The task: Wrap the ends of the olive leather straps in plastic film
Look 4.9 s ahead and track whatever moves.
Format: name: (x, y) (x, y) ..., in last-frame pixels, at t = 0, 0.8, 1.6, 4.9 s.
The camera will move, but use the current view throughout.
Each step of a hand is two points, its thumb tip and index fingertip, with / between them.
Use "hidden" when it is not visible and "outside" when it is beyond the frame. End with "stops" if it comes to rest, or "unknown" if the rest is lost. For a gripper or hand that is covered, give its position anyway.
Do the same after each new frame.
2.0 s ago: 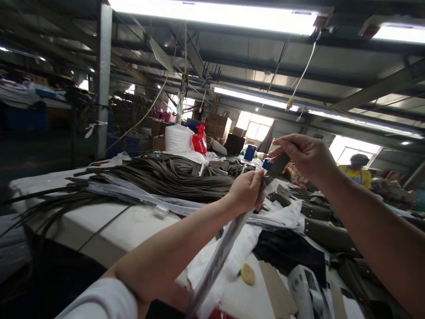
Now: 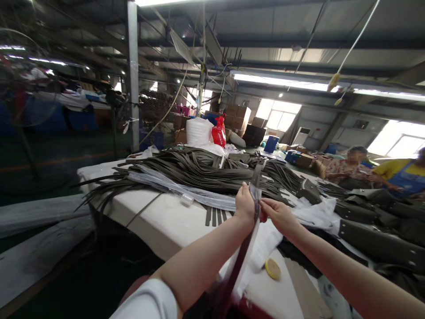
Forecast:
olive straps in clear plastic sleeves: (248, 237) (256, 256) (257, 218) (231, 200)
left hand: (250, 182)/(254, 193) (255, 174)/(253, 180) (266, 151)/(262, 161) (170, 172)/(167, 179)
right hand: (257, 204)/(258, 212) (277, 183)/(268, 189) unknown

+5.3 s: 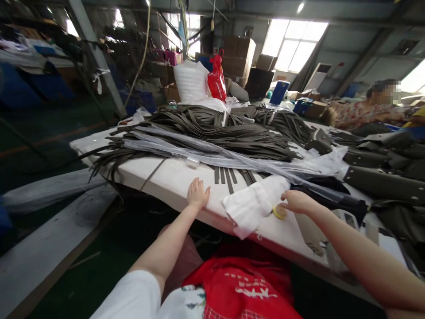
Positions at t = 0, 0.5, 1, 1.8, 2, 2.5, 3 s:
left hand: (209, 188)/(204, 182) (208, 189)/(203, 182) (208, 188)/(203, 182) (207, 189)/(204, 182) (207, 189)/(203, 182) (207, 189)/(204, 183) (242, 205)/(246, 188)
right hand: (279, 203)/(281, 202) (280, 221)/(279, 211) (288, 215)/(288, 208) (260, 224)/(258, 230) (263, 222)/(262, 225) (262, 230)/(258, 229) (271, 220)/(273, 227)

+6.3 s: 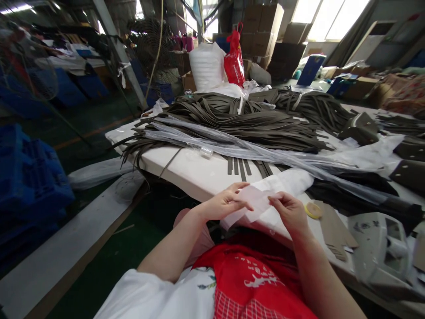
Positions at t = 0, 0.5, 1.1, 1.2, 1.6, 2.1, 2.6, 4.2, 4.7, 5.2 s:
clear plastic film sleeve: (252, 202) (263, 210) (260, 220) (260, 221) (259, 214) (256, 215) (231, 207) (226, 196) (225, 202) (224, 202)
pair of olive leather straps: hidden hidden hidden hidden hidden hidden hidden (289, 139) (325, 124) hidden
left hand: (248, 204)/(253, 210) (263, 218)/(265, 228) (265, 222)/(267, 234) (265, 224)/(264, 236) (264, 219)/(263, 230) (258, 221)/(253, 225) (235, 190)/(237, 197) (222, 182)/(222, 185) stops
right hand: (269, 198)/(270, 203) (272, 200)/(273, 201) (264, 211)/(263, 206) (263, 210)/(265, 214) (271, 204)/(270, 202) (256, 209)/(266, 218) (257, 187)/(256, 182) (308, 151)/(313, 150) (346, 128)/(354, 134) unknown

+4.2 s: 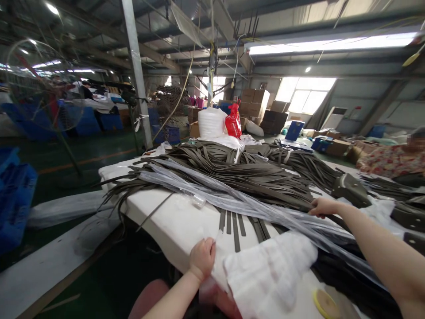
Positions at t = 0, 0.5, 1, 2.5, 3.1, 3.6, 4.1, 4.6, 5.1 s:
clear plastic film sleeve: (216, 268) (213, 278) (212, 279) hidden outside outside outside outside outside
pair of olive leather straps: (286, 197) (318, 192) hidden (306, 241) (283, 253) (306, 252) (293, 251) (294, 256) (295, 258)
right hand: (307, 214)/(311, 212) (339, 200)/(350, 208) unknown

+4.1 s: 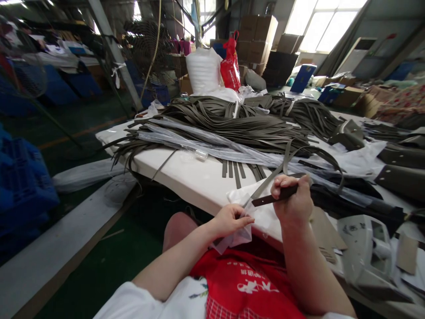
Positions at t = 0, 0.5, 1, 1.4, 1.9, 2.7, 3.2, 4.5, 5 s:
clear plastic film sleeve: (234, 237) (235, 238) (232, 241) (237, 235) (235, 231) (236, 221) hidden (245, 219) (246, 219)
pair of olive leather straps: (284, 173) (284, 176) (285, 177) (272, 183) (261, 184) (271, 186) (273, 188) (277, 196) (270, 197)
left hand: (257, 221)/(250, 227) (259, 228)/(248, 232) (257, 220)/(247, 233) (250, 206)/(251, 223) (246, 200)/(245, 216) (241, 202)/(246, 203) unknown
right hand: (307, 174)/(285, 188) (300, 175)/(280, 187) (280, 182)/(255, 193) (254, 197)/(237, 200) (258, 194)/(253, 191) (252, 194)/(247, 197) (247, 200)/(241, 198) (297, 169)/(295, 184) (287, 172)/(286, 187)

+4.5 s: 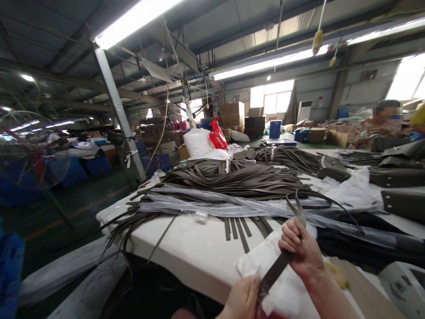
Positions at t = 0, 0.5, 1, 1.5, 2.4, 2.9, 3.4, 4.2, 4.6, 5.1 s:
clear plastic film sleeve: (262, 303) (262, 303) (263, 302) (261, 297) (264, 294) (259, 304) (257, 313) (259, 282) (261, 266) (252, 279)
pair of olive leather straps: (286, 257) (280, 260) (281, 259) (281, 259) (277, 255) (276, 263) (279, 251) (286, 204) (273, 203) (265, 224)
left hand: (258, 276)/(264, 299) (258, 274)/(264, 300) (258, 274)/(263, 300) (259, 274)/(263, 300) (259, 270)/(265, 293) (259, 271)/(266, 295) (260, 262)/(268, 284) (270, 204)/(280, 224) (262, 181)/(275, 198) (263, 175)/(276, 196)
right hand: (291, 220)/(297, 237) (284, 225)/(291, 244) (286, 224)/(292, 242) (286, 224)/(292, 242) (273, 231)/(279, 250) (284, 219)/(291, 238) (290, 207)/(297, 226) (296, 133)/(308, 152) (268, 137)/(263, 160) (271, 147)/(259, 161)

